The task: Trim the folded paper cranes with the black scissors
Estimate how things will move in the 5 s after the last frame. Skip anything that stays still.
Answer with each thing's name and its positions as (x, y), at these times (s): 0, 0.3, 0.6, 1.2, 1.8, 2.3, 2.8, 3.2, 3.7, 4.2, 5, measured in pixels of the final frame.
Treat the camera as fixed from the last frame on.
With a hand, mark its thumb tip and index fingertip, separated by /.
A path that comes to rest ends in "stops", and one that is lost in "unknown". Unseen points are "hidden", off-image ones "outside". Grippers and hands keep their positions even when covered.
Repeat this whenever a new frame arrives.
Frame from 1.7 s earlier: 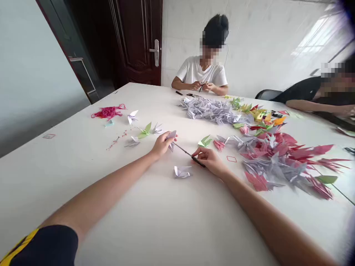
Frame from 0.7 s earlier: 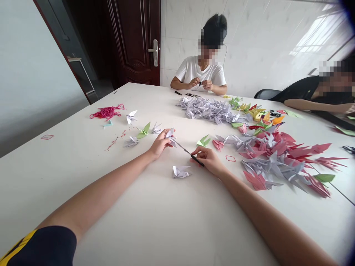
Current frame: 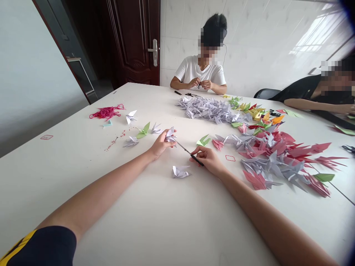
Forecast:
left hand: (177, 143)/(176, 132) (174, 141)/(176, 133) (173, 143)/(176, 133) (173, 142)/(174, 133) (171, 137)/(173, 132) (173, 132)/(176, 136) (173, 135)/(174, 134) (175, 136)/(174, 137) (175, 134)/(176, 139) (176, 134)/(174, 141) (175, 133)/(173, 141)

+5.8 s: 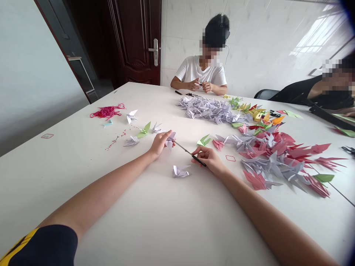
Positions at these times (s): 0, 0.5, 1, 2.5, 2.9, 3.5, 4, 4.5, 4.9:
black scissors: (192, 154) (192, 153) (193, 153) (192, 151) (192, 150) (201, 144) (199, 143) (197, 145) (195, 146)
pale lavender paper crane: (170, 140) (173, 136) (173, 137) (169, 135) (154, 128) (144, 137) stops
pale lavender paper crane: (181, 172) (181, 172) (181, 172) (181, 172) (181, 172) (181, 172) (185, 179) (190, 181) (187, 157)
left hand: (172, 130)/(173, 138) (173, 136)/(177, 136) (173, 141)/(177, 133) (169, 139)/(173, 133) (150, 129)/(150, 116) (182, 159)/(182, 156) (179, 176)/(187, 171) (186, 195)/(202, 179) (190, 167)/(192, 152)
right hand: (191, 160)/(194, 157) (190, 158)/(194, 156) (191, 157)/(195, 156) (190, 157)/(194, 154) (191, 156)/(193, 153) (200, 147)/(203, 147) (199, 151)/(199, 143) (197, 152)/(197, 146) (196, 152)/(195, 145)

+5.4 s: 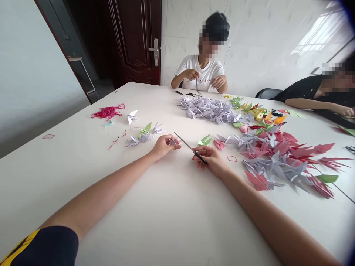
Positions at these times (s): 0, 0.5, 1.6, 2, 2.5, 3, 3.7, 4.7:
left hand: (184, 146)/(178, 145) (176, 141)/(175, 137) (175, 142)/(177, 136) (174, 143)/(177, 137) (174, 142)/(178, 137) (170, 137)/(176, 134) (166, 140)/(179, 136) (162, 126)/(167, 128)

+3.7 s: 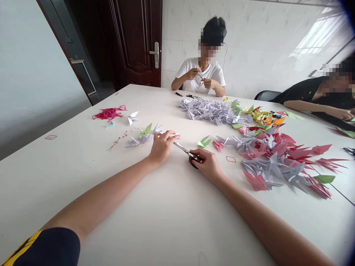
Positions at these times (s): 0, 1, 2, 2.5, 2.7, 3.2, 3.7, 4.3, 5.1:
black scissors: (189, 154) (191, 152) (190, 152) (190, 153) (191, 152) (191, 152) (190, 152) (191, 152) (196, 146)
pale lavender paper crane: (174, 139) (174, 138) (173, 140) (174, 140) (174, 140) (174, 140) (175, 140) (174, 139) (153, 128)
left hand: (166, 140)/(179, 137) (163, 127)/(167, 129) (174, 133)/(172, 136) (174, 134)/(173, 136) (174, 134)/(173, 136) (174, 134)/(173, 136) (174, 134)/(173, 136) (173, 134)/(172, 136) (148, 123)/(146, 130)
right hand: (192, 161)/(189, 153) (192, 158)/(191, 152) (193, 159)/(191, 152) (193, 159)/(191, 153) (193, 158)/(191, 152) (193, 159)/(191, 152) (193, 159)/(191, 153) (193, 158)/(192, 152) (197, 153)/(198, 147)

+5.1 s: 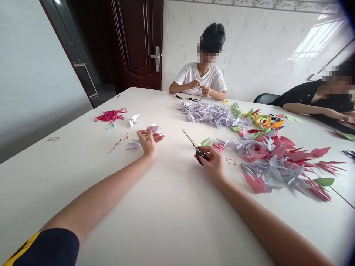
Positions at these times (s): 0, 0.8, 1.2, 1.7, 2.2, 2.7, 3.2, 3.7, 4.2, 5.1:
black scissors: (196, 149) (223, 143) (219, 142) (217, 141) (207, 144) (197, 147) (198, 147) (193, 151) (206, 151) (203, 158)
pale lavender paper crane: (154, 130) (174, 135) (162, 130) (158, 132) stops
green paper crane: (205, 143) (205, 143) (205, 143) (205, 143) (205, 143) (186, 150) (187, 150) (184, 155) (179, 146) (181, 148)
left hand: (149, 125)/(147, 132) (178, 148)/(184, 138) (179, 149)/(174, 134) (174, 146)/(173, 128) (181, 155)/(192, 141) (185, 158)/(187, 140) (186, 159)/(187, 147) (187, 162)/(188, 153) (181, 149)/(182, 142) (180, 152)/(186, 146)
right hand: (198, 155)/(198, 149) (217, 146)/(225, 142) (214, 146)/(222, 142) (213, 146)/(217, 138) unknown

